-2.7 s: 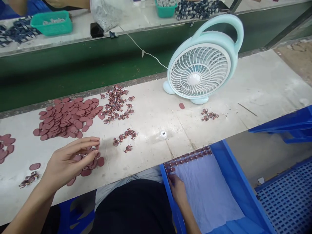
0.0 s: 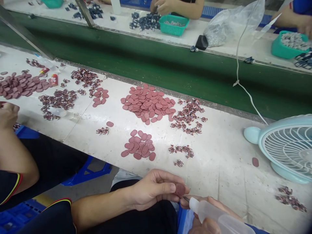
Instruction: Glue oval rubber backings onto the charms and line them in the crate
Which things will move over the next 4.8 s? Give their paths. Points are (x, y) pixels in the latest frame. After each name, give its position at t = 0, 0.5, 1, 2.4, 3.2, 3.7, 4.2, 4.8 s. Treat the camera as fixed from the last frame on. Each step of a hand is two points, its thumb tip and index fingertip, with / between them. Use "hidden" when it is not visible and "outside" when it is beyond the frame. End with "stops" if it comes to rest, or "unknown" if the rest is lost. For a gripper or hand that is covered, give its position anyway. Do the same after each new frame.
maroon oval rubber backing: (180, 190) (170, 177) (163, 174) (173, 185) (185, 212) (189, 220) (184, 212) (185, 212)
maroon metal charm: (178, 163) (178, 163) (177, 165) (177, 183) (186, 211) (189, 220) (184, 211) (185, 211)
left hand: (177, 188)/(183, 183) (168, 176)/(173, 172) (162, 173)/(167, 169) (172, 188)/(170, 190) (150, 161)/(157, 160) (154, 164)/(161, 161) (162, 171)/(170, 169) (160, 166)/(164, 164)

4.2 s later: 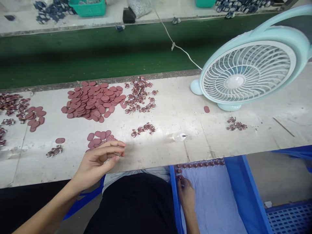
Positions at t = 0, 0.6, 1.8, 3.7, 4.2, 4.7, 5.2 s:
clear glue bottle with needle tip: (177, 137) (177, 137) (177, 137) hidden hidden (161, 148) (160, 138)
maroon oval rubber backing: (120, 151) (117, 152) (123, 153) (128, 161) (126, 161) (125, 159) (117, 154)
left hand: (120, 157)/(125, 152) (115, 154)/(118, 150) (120, 154)/(124, 149) (124, 163)/(136, 153) (121, 163)/(134, 153) (121, 162)/(129, 152) (114, 156)/(119, 148)
right hand: (178, 178)/(179, 176) (179, 179)/(180, 178) (198, 170)/(186, 168) unknown

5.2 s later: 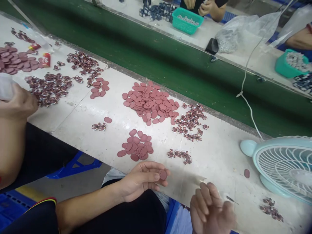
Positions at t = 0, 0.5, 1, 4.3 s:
maroon oval rubber backing: (162, 175) (160, 174) (171, 188) (187, 216)
maroon metal charm: hidden (191, 166) (176, 188) (187, 216)
left hand: (162, 177)/(164, 168) (157, 171)/(161, 167) (170, 195)/(170, 182) (149, 163)/(156, 155)
right hand: (225, 197)/(212, 185) (188, 172)/(189, 169) (175, 189)/(176, 187) (191, 215)/(191, 217)

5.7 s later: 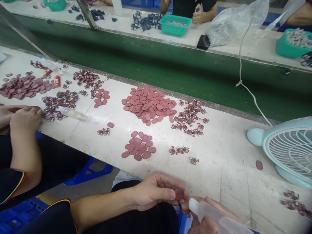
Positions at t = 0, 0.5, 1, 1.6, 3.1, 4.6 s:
maroon oval rubber backing: (179, 194) (178, 193) (177, 191) (168, 179) (170, 187) (204, 223)
maroon metal charm: (194, 161) (194, 161) (194, 161) (194, 161) (179, 187) (202, 222)
left hand: (177, 195)/(186, 189) (177, 194)/(184, 188) (175, 191)/(183, 185) (167, 178)/(174, 174) (170, 191)/(168, 189) (159, 159)/(158, 157)

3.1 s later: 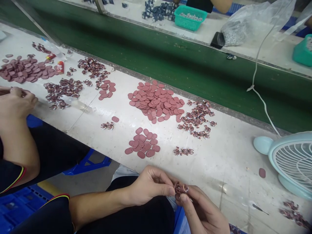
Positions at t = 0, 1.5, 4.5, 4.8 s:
clear glue bottle with needle tip: (236, 196) (236, 196) (242, 216) (230, 191)
maroon oval rubber backing: (177, 189) (199, 222) hidden hidden
maroon oval rubber backing: hidden (162, 152) (182, 192) (175, 184)
maroon metal charm: (183, 189) (199, 222) hidden hidden
left hand: (177, 194)/(175, 192) (165, 159)/(163, 157) (181, 194)/(187, 185) (174, 184)/(179, 178)

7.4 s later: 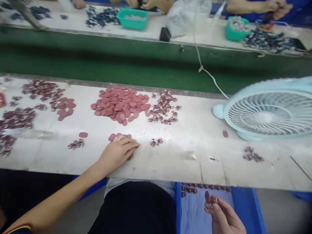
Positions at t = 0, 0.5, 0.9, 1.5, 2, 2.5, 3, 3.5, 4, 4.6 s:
clear glue bottle with needle tip: (200, 157) (200, 157) (200, 157) (200, 157) (197, 181) (188, 185) (192, 189) (201, 183) (199, 160) (199, 160)
maroon oval rubber backing: (207, 196) (189, 198) (189, 197) hidden hidden hidden hidden hidden hidden hidden
maroon oval rubber backing: hidden hidden (145, 157) (152, 172) (157, 178) (156, 178) (157, 177) (156, 175) (147, 168) (140, 165)
maroon metal charm: (213, 200) (191, 199) (191, 197) hidden hidden hidden hidden hidden hidden hidden
maroon metal charm: (160, 141) (160, 141) (160, 141) (160, 141) (160, 141) (160, 141) (160, 141) (160, 141) (160, 141) (170, 147)
left hand: (135, 147)/(140, 144) (143, 156)/(143, 153) (144, 162)/(148, 156) (150, 176)/(155, 167) (154, 180)/(158, 170) (153, 181)/(159, 171) (154, 179)/(159, 170) (152, 177)/(158, 168) (144, 170)/(150, 162) (138, 166)/(143, 159)
right hand: (212, 202)/(214, 199) (188, 199)/(189, 198) (187, 197)/(189, 196) (218, 168)/(194, 158) (186, 176)/(188, 170) (175, 178)/(182, 174) (182, 184)/(186, 177) (197, 180)/(193, 170) (198, 168)/(193, 157) (171, 148)/(169, 146)

